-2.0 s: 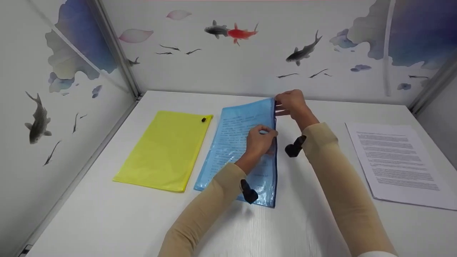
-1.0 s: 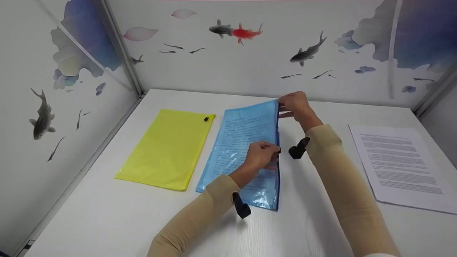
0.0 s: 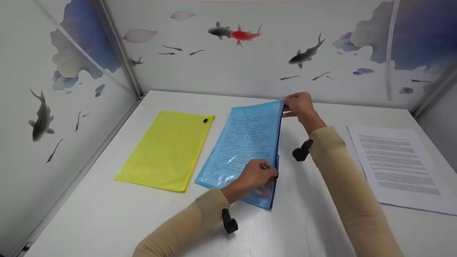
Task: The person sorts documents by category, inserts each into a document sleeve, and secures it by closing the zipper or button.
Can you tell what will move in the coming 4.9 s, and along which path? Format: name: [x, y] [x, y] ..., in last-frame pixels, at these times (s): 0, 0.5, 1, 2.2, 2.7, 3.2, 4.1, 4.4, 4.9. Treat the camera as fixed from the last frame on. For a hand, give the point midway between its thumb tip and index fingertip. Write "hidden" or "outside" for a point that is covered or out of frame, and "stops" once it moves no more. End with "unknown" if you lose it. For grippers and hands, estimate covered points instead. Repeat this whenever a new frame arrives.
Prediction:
blue zippered document sleeve: [244, 149] [249, 149] [250, 147] [249, 144] [250, 144] [249, 144] [252, 143] [251, 143] [254, 140]
left hand: [280, 174] [280, 195] [276, 202] [277, 209] [277, 212] [277, 216] [275, 220] [274, 226] [271, 219]
right hand: [287, 101] [289, 100] [290, 99] [288, 93] [290, 92] [288, 90] [291, 89] [290, 90] [294, 87]

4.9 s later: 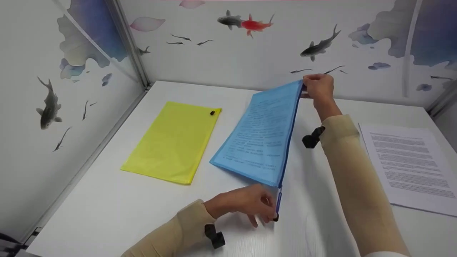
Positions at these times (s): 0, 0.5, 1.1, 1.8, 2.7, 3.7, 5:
blue zippered document sleeve: [262, 135] [260, 139] [260, 144] stops
left hand: [278, 216] [276, 203] [262, 168] [239, 110] [212, 110] [209, 133] [206, 138]
right hand: [306, 81] [306, 92] [309, 91] [321, 93] [372, 111] [428, 153] [445, 172]

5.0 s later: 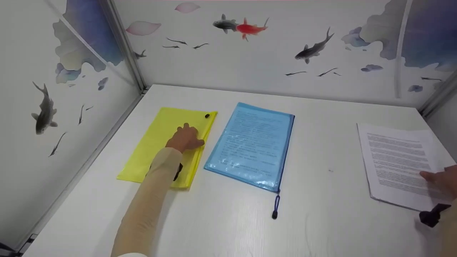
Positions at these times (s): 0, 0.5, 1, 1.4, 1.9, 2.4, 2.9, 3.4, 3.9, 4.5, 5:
white printed paper document: [403, 165] [397, 161] [391, 157] [382, 148] [371, 130] [355, 126] [337, 122] [315, 118] [288, 116] [259, 116] [241, 129]
left hand: [203, 141] [201, 140] [204, 135] [204, 134] [200, 135] [200, 134] [199, 130] [201, 126] [203, 127] [201, 125] [200, 124]

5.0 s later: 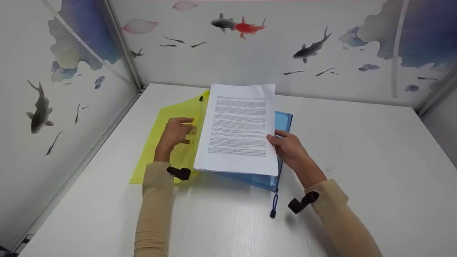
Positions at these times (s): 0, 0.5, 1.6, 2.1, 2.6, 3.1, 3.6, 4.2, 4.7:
white printed paper document: [239, 128] [233, 137] [236, 126] [235, 127] [234, 127] [232, 128] [237, 129] [238, 127] [233, 128]
right hand: [271, 133] [266, 137] [265, 116] [265, 123] [265, 126] [262, 133] [269, 128] [269, 123] [263, 123]

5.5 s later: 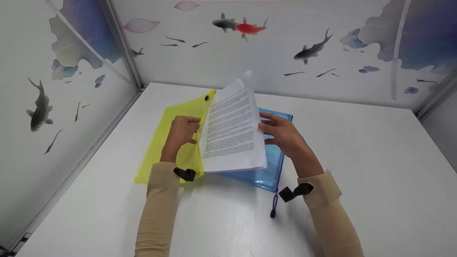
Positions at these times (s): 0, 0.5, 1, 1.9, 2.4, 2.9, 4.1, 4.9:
yellow document sleeve: [176, 140] [177, 140] [178, 140] [180, 139] [182, 139] [180, 139] [183, 138] [186, 138]
white printed paper document: [230, 126] [232, 126] [228, 127] [225, 129] [224, 129] [221, 129] [215, 130] [214, 132]
right hand: [260, 119] [263, 121] [259, 121] [252, 127] [250, 127] [249, 130] [233, 133] [223, 134]

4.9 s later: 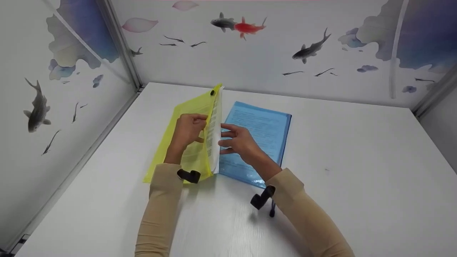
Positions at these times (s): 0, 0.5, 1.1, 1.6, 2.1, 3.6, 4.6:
yellow document sleeve: [185, 138] [187, 138] [192, 138] [193, 139] [195, 139] [194, 140] [199, 140]
white printed paper document: [213, 132] [213, 132] [215, 135] [215, 136] [215, 136] [217, 136] [222, 137]
left hand: [212, 120] [212, 119] [214, 119] [215, 119] [217, 120] [217, 120] [221, 123]
right hand: [222, 134] [223, 131] [220, 132] [221, 133] [220, 135] [236, 95] [241, 82]

